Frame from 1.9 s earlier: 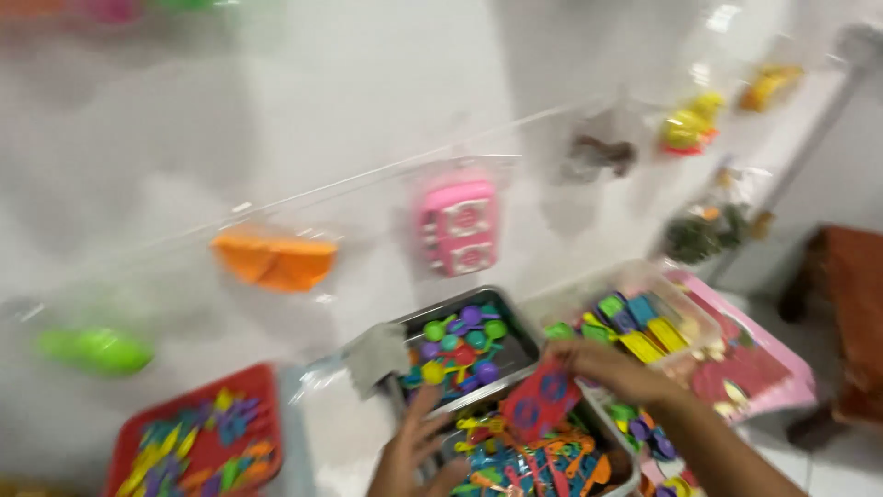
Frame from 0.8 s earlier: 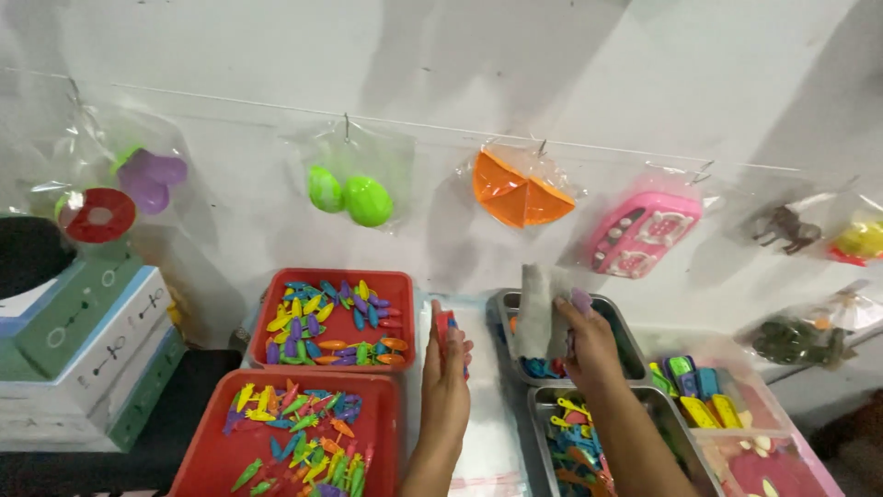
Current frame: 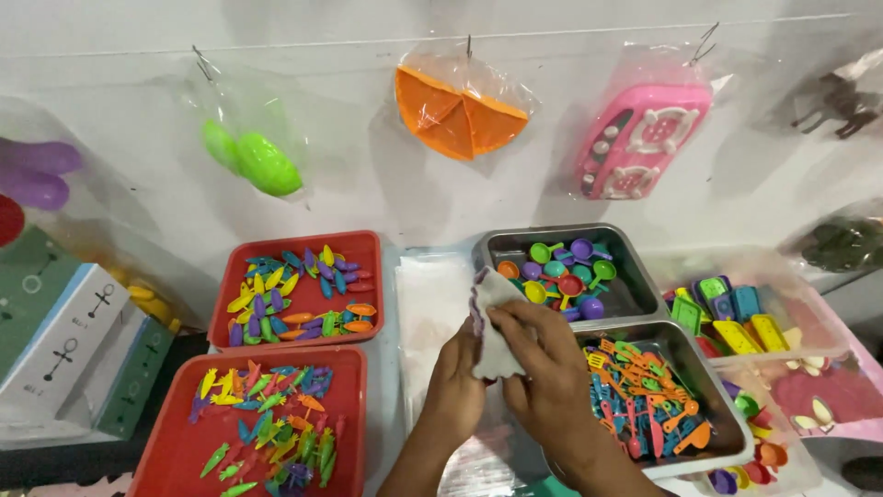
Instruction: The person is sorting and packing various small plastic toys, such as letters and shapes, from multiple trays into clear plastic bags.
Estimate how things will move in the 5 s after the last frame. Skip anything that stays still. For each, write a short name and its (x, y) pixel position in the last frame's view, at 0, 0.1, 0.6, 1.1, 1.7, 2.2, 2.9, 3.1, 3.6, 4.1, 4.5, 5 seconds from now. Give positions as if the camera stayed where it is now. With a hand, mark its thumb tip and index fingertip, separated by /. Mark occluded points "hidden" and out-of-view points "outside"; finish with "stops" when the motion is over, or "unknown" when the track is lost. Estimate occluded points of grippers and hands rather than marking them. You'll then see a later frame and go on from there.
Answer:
red toy stove with blue burners: (482, 357) (493, 365) (471, 338) (457, 314) (430, 325) (469, 334) (457, 322) (420, 313) (421, 309) (452, 334) (477, 354) (437, 335)
grey and purple wiping cloth: (494, 323) (500, 323) (498, 318) (480, 360) (476, 356) (510, 310) (492, 311) (467, 327) (476, 359) (502, 316) (522, 303) (497, 318)
left hand: (472, 328)/(506, 322) (475, 336)/(506, 322) (456, 331)/(467, 292) (437, 326)/(458, 283) (391, 330)/(416, 276) (439, 329)/(474, 284) (451, 314)/(476, 316) (391, 307)/(432, 267) (367, 321)/(417, 273) (430, 336)/(468, 301) (461, 319)/(485, 293) (411, 311)/(443, 269)
right hand: (514, 370)/(495, 312) (511, 363)/(495, 314) (501, 355)/(485, 313) (495, 398)/(471, 350) (479, 396)/(467, 352) (507, 368)/(489, 312) (508, 373)/(479, 310) (490, 394)/(454, 337) (461, 418)/(431, 373) (477, 373)/(460, 335) (490, 345)/(485, 310) (474, 372)/(465, 336)

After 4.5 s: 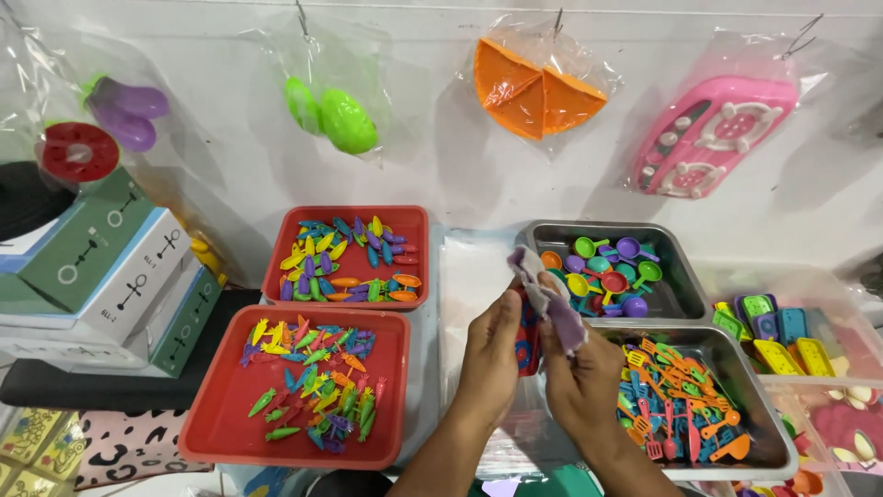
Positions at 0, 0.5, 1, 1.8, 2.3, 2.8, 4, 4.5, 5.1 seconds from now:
red toy stove with blue burners: (526, 335) (489, 311) (476, 297) (475, 290) (518, 341) (518, 327) (482, 289) (486, 303) (491, 319)
grey and purple wiping cloth: (548, 300) (516, 315) (499, 349) (489, 356) (530, 302) (539, 304) (510, 313) (530, 319) (516, 298)
left hand: (515, 298)/(536, 277) (468, 284)/(499, 247) (448, 282)/(486, 250) (419, 310)/(486, 255) (492, 307)/(538, 298) (515, 303)/(514, 262) (451, 284)/(487, 258) (491, 293)/(531, 347) (466, 268)/(492, 271)
right hand: (541, 328)/(540, 292) (520, 353)/(516, 316) (527, 405)/(498, 336) (502, 400)/(488, 356) (542, 347)/(530, 290) (543, 335)/(537, 297) (521, 357)/(506, 311) (524, 320)/(520, 311) (526, 319)/(513, 305)

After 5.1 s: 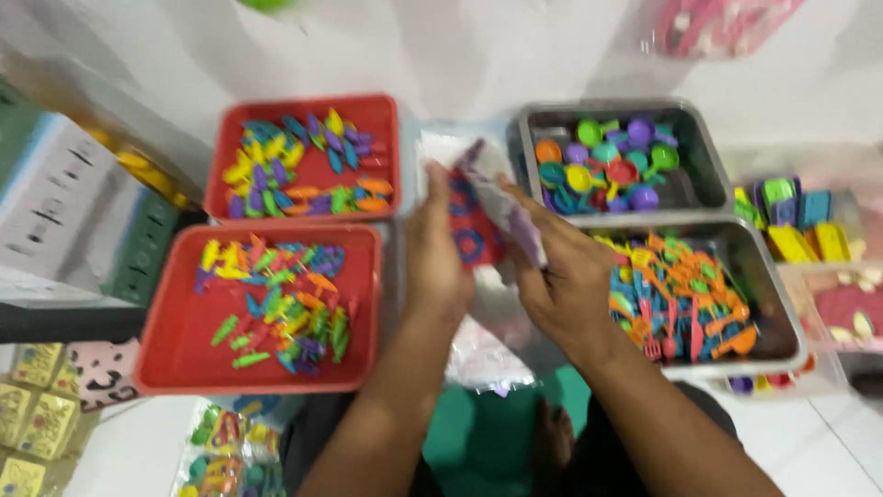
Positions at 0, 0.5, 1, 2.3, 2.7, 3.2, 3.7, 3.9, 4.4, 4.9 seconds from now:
red toy stove with blue burners: (472, 228) (464, 212) (455, 194) (433, 175) (433, 182) (433, 191) (433, 199) (452, 214) (490, 177) (522, 188)
grey and purple wiping cloth: (501, 200) (494, 217) (487, 213) (470, 238) (502, 199) (476, 211) (481, 284) (503, 234) (535, 238) (517, 273)
left hand: (438, 164)/(475, 167) (449, 164)/(491, 171) (432, 158)/(481, 143) (392, 161)/(448, 126) (447, 198)/(512, 163) (404, 185)/(486, 135) (374, 159)/(432, 122) (389, 169)/(447, 126) (478, 178)/(480, 129) (482, 183)/(532, 149)
right hand: (512, 226)/(496, 209) (525, 240)/(491, 195) (511, 242)/(480, 205) (507, 292)/(476, 234) (503, 270)/(475, 192) (506, 291)/(475, 203) (507, 310)/(462, 267) (531, 296)/(490, 216) (528, 260)/(527, 224) (531, 286)/(508, 228)

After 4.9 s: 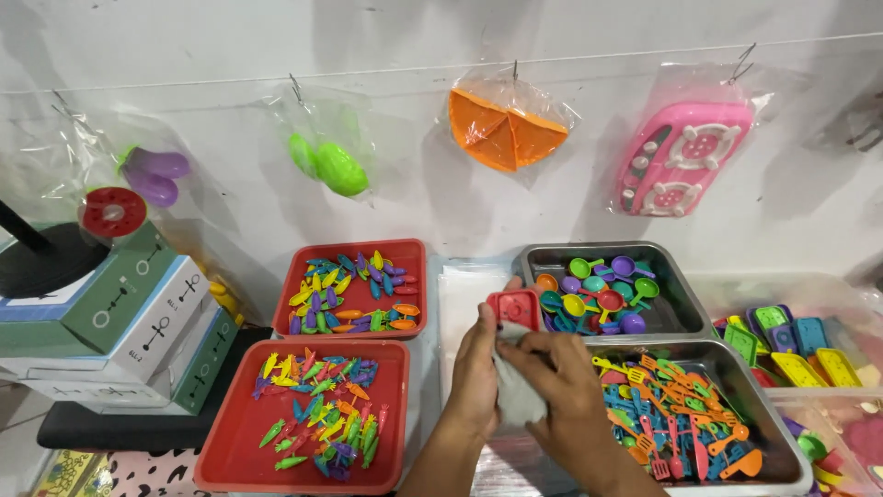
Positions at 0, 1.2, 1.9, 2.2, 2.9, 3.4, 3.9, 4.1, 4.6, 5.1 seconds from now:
red toy stove with blue burners: (515, 313) (519, 318) (519, 329) (506, 336) (507, 331) (502, 317) (502, 323) (484, 323) (507, 313) (482, 314)
grey and purple wiping cloth: (517, 380) (525, 366) (538, 356) (544, 351) (546, 352) (519, 370) (526, 364) (531, 366) (514, 383) (511, 390)
left hand: (485, 311)/(521, 286) (482, 308)/(528, 308) (497, 312)/(536, 300) (481, 307)/(519, 288) (485, 305)/(520, 287) (472, 300)/(512, 283) (470, 301)/(510, 286) (451, 297)/(494, 280) (476, 304)/(517, 288) (445, 303)/(485, 269)
right hand: (531, 392)/(507, 343) (534, 369)/(520, 317) (542, 362)/(521, 318) (539, 361)/(529, 315) (545, 355)/(530, 312) (522, 368)/(509, 330) (539, 372)/(512, 328) (538, 380)/(509, 336) (518, 372)/(501, 338) (511, 397)/(486, 358)

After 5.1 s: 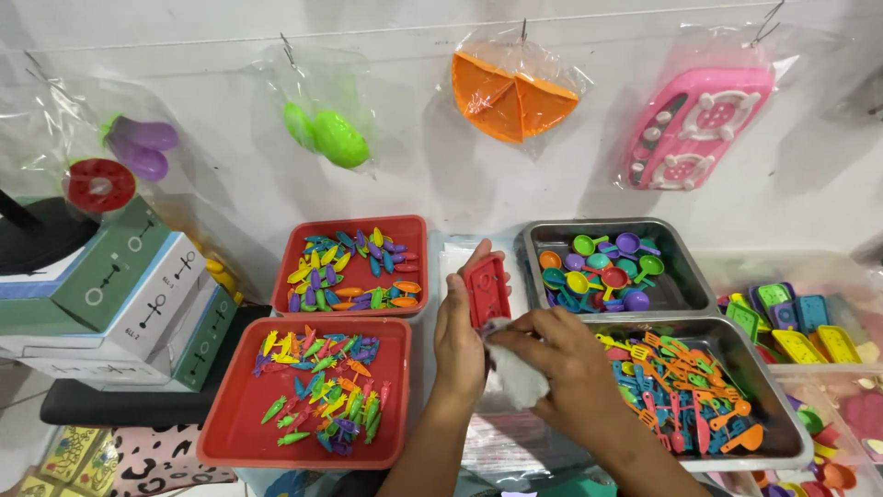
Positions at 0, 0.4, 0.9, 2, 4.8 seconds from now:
red toy stove with blue burners: (487, 293) (488, 300) (489, 298) (470, 332) (470, 332)
grey and purple wiping cloth: (516, 370) (533, 362) (528, 358) (571, 321) hidden
left hand: (449, 281)/(490, 246) (449, 276)/(494, 248) (455, 279)/(501, 253) (544, 301)/(560, 289) unknown
right hand: (516, 376)/(491, 338) (530, 369)/(505, 332) (541, 376)/(497, 330) (576, 308)/(582, 305) (847, 477)/(850, 467)

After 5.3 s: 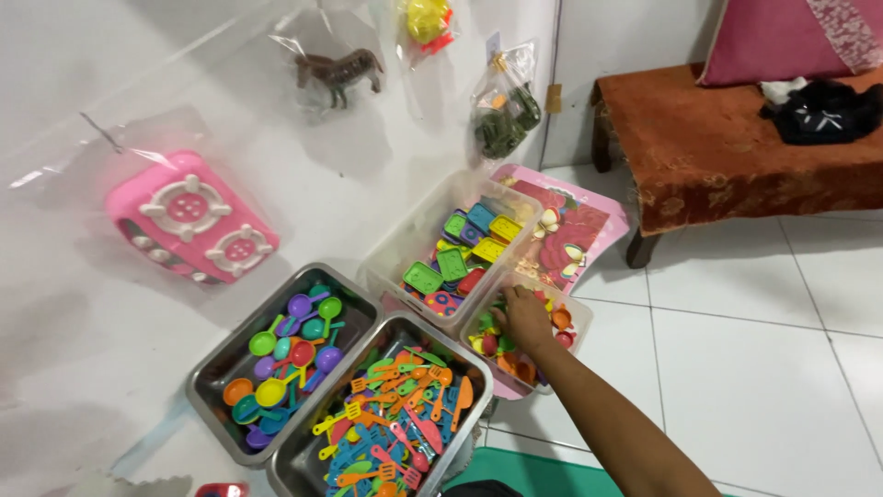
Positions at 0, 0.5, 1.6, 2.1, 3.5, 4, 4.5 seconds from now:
small green toy cup: hidden (534, 289) outside outside outside outside outside
right hand: (495, 314)/(500, 298) (539, 287)/(540, 284) outside outside outside outside outside

